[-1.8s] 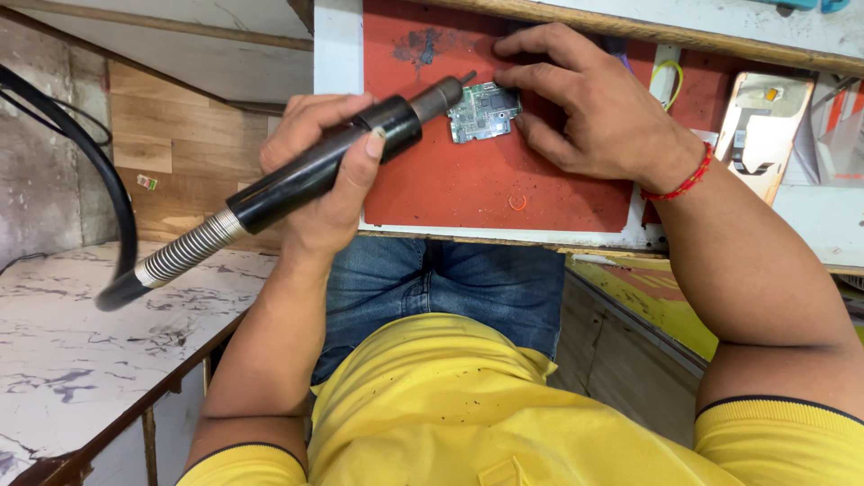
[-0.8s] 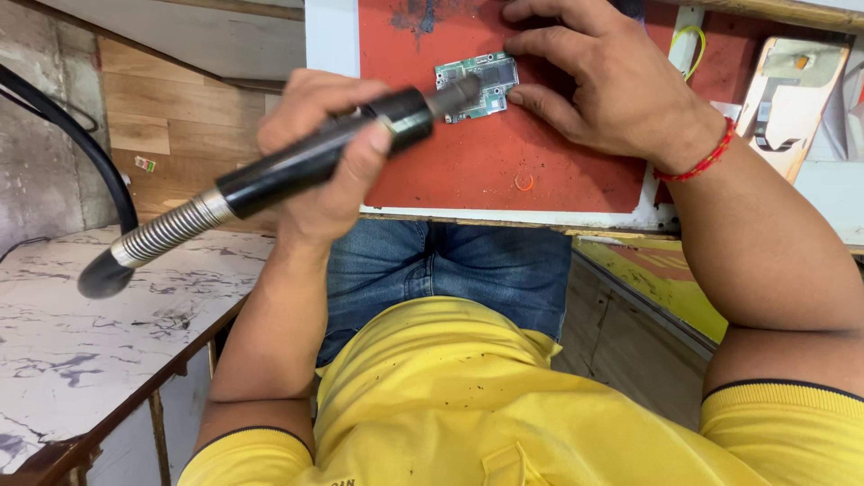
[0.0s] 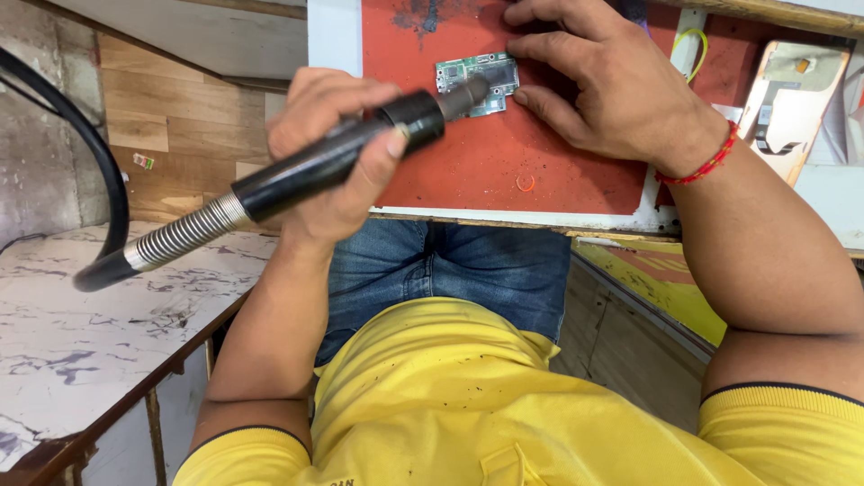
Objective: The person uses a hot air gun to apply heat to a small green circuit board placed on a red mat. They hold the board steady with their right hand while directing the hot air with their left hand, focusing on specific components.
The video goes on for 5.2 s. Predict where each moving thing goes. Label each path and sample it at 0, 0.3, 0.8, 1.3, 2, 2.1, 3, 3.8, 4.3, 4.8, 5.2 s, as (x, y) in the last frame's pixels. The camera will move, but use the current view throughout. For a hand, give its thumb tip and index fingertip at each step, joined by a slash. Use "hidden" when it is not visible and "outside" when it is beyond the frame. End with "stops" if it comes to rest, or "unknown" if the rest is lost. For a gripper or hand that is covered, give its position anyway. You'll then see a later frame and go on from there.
black hot air gun: (305, 173) (298, 164) (300, 172) (309, 180) (306, 180) (288, 167) (293, 168) (304, 172) (310, 183) (281, 173) (288, 170)
small green circuit board: (478, 84) (479, 90) (480, 79) (480, 78) (477, 80) (480, 80) (480, 94) (477, 92) (479, 81) (491, 78) (513, 72)
left hand: (402, 137)/(383, 98) (394, 121)/(376, 84) (399, 141)/(389, 105) (407, 157)/(397, 115) (402, 152)/(395, 118) (382, 128)/(371, 95) (387, 121)/(371, 87) (402, 139)/(386, 99) (401, 145)/(386, 107) (376, 131)/(369, 105) (386, 134)/(376, 103)
right hand: (526, 97)/(515, 47) (521, 98)/(510, 48) (529, 92)/(520, 49) (523, 92)/(514, 42) (520, 100)/(504, 47) (521, 95)/(505, 42) (527, 107)/(510, 58) (517, 104)/(507, 58) (531, 99)/(518, 51) (512, 109)/(503, 42) (536, 106)/(533, 42)

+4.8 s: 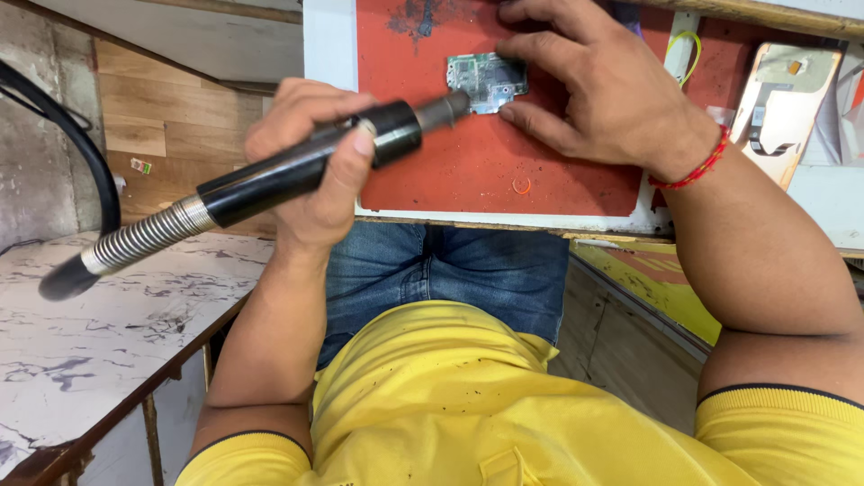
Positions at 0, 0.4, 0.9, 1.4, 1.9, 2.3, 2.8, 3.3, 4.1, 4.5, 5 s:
black hot air gun: (277, 177) (284, 174) (297, 181) (289, 174) (280, 174) (301, 183) (292, 172) (284, 166) (300, 186) (268, 173) (278, 177)
small green circuit board: (486, 81) (509, 75) (507, 80) (498, 83) (490, 88) (488, 76) (481, 87) (477, 95) (482, 83) (483, 83) (488, 75)
left hand: (372, 134)/(364, 109) (382, 138)/(372, 107) (391, 143)/(378, 109) (382, 136)/(369, 108) (373, 122)/(356, 93) (393, 147)/(381, 109) (386, 132)/(370, 92) (392, 136)/(379, 95) (399, 164)/(392, 123) (359, 129)/(350, 98) (377, 138)/(370, 113)
right hand: (508, 112)/(498, 45) (532, 108)/(528, 44) (540, 117)/(518, 51) (528, 114)/(507, 55) (517, 116)/(492, 53) (532, 92)/(523, 48) (514, 97)/(514, 49) (519, 105)/(509, 59) (522, 120)/(507, 50) (526, 98)/(517, 50) (531, 88)/(520, 36)

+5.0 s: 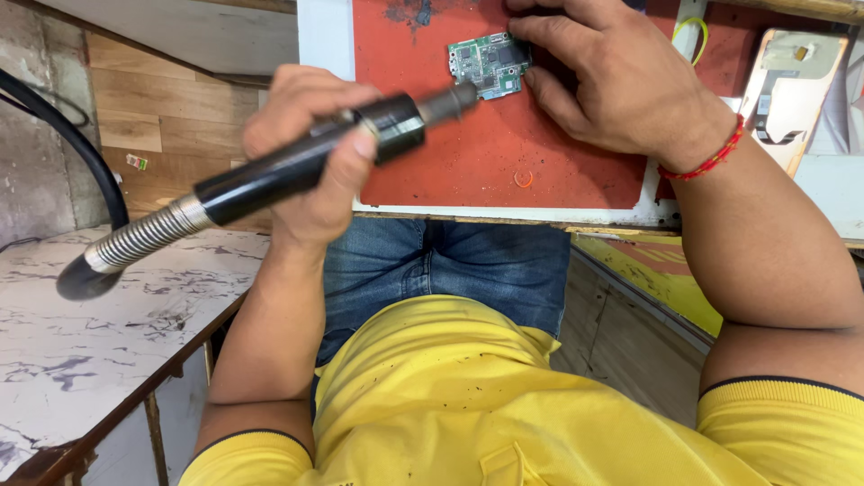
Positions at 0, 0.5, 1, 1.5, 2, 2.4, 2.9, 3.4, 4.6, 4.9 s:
black hot air gun: (275, 173) (281, 174) (298, 179) (281, 178) (278, 171) (277, 177) (286, 177) (297, 178) (290, 182) (277, 165)
left hand: (375, 132)/(367, 105) (377, 138)/(369, 106) (382, 138)/(372, 109) (376, 136)/(368, 103) (364, 118)/(356, 96) (375, 135)/(369, 105) (383, 147)/(372, 116) (389, 140)/(376, 105) (391, 146)/(379, 107) (367, 123)/(354, 92)
right hand: (531, 78)/(520, 25) (513, 105)/(503, 37) (514, 107)/(500, 35) (519, 105)/(502, 34) (524, 105)/(502, 34) (519, 105)/(506, 32) (520, 104)/(506, 33) (511, 117)/(498, 48) (526, 87)/(519, 40) (530, 88)/(526, 41)

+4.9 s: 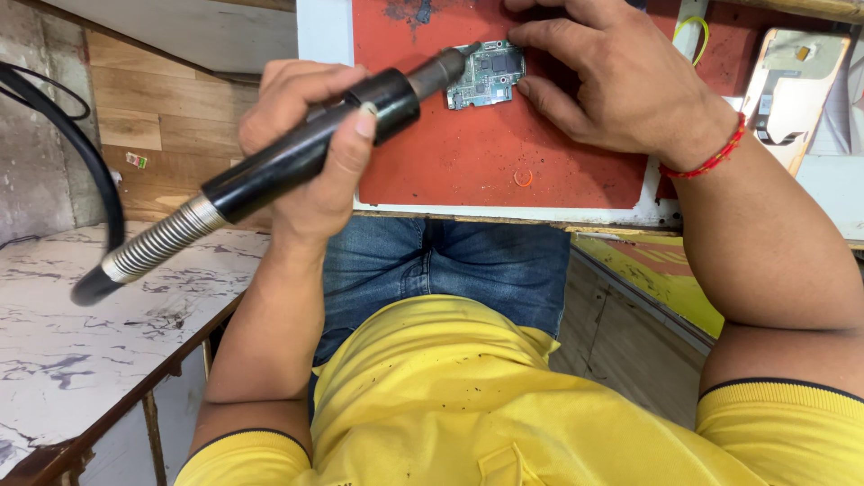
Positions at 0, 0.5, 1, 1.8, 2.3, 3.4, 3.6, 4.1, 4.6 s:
black hot air gun: (277, 163) (271, 169) (264, 172) (287, 182) (280, 177) (300, 175) (303, 177) (300, 188) (296, 186)
small green circuit board: (483, 74) (490, 69) (497, 67) (496, 75) (488, 88) (482, 92) (481, 93) (478, 83) (485, 77)
left hand: (366, 121)/(354, 91) (363, 129)/(353, 97) (363, 128)/(354, 97) (380, 143)/(369, 106) (379, 140)/(373, 110) (407, 158)/(393, 108) (410, 156)/(393, 108) (400, 155)/(388, 110) (396, 162)/(390, 121)
right hand: (531, 87)/(526, 40) (519, 104)/(514, 31) (524, 100)/(516, 32) (534, 109)/(516, 43) (534, 105)/(513, 46) (531, 101)/(526, 53) (529, 104)/(522, 52) (524, 97)/(518, 47) (523, 109)/(512, 41)

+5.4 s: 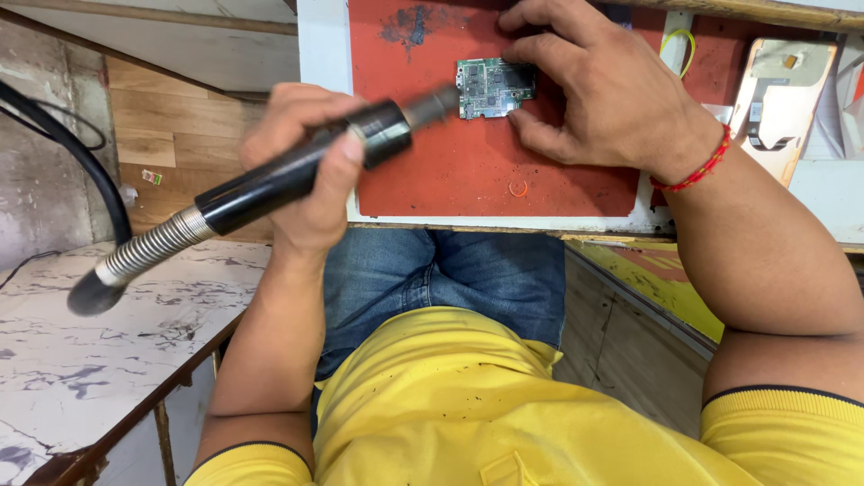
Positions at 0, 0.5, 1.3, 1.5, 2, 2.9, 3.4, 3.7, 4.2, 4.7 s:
black hot air gun: (270, 184) (279, 189) (301, 193) (291, 190) (316, 203) (298, 193) (301, 194) (295, 186) (289, 183) (272, 181)
small green circuit board: (494, 88) (496, 90) (490, 98) (485, 112) (480, 100) (480, 99) (480, 100) (481, 103) (488, 90) (499, 84)
left hand: (358, 140)/(355, 112) (372, 148)/(364, 115) (386, 155)/(373, 116) (388, 158)/(377, 121) (416, 194)/(408, 140) (391, 162)/(381, 123) (394, 164)/(383, 123) (384, 142)/(371, 109) (384, 148)/(375, 118) (355, 129)/(352, 108)
right hand: (519, 117)/(515, 56) (521, 119)/(511, 59) (518, 131)/(500, 70) (519, 135)/(501, 81) (521, 107)/(505, 57) (524, 113)/(514, 68) (526, 114)/(506, 63) (529, 116)/(515, 65) (523, 123)/(505, 56) (524, 115)/(517, 55)

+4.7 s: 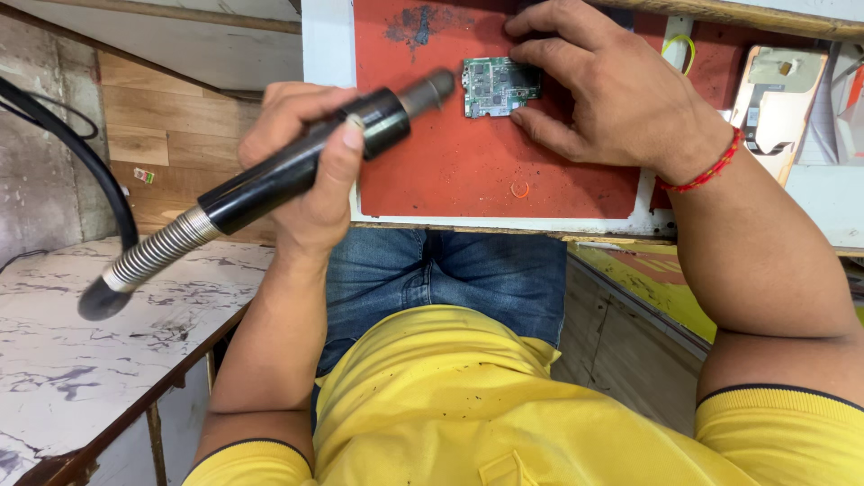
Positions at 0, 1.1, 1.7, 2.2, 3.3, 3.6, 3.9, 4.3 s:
black hot air gun: (273, 180) (298, 190) (282, 184) (282, 183) (295, 184) (297, 181) (304, 194) (288, 182)
small green circuit board: (499, 86) (498, 89) (495, 100) (488, 100) (479, 110) (475, 110) (472, 107) (477, 98)
left hand: (357, 128)/(353, 108) (392, 157)/(382, 122) (380, 150)/(372, 118) (380, 149)/(372, 118) (396, 157)/(382, 116) (395, 148)/(380, 106) (401, 168)/(388, 124) (387, 155)/(376, 120)
right hand: (523, 117)/(518, 58) (519, 124)/(505, 57) (526, 126)/(506, 66) (519, 130)/(504, 71) (527, 122)/(505, 74) (518, 120)/(508, 74) (519, 121)/(509, 78) (509, 141)/(499, 60)

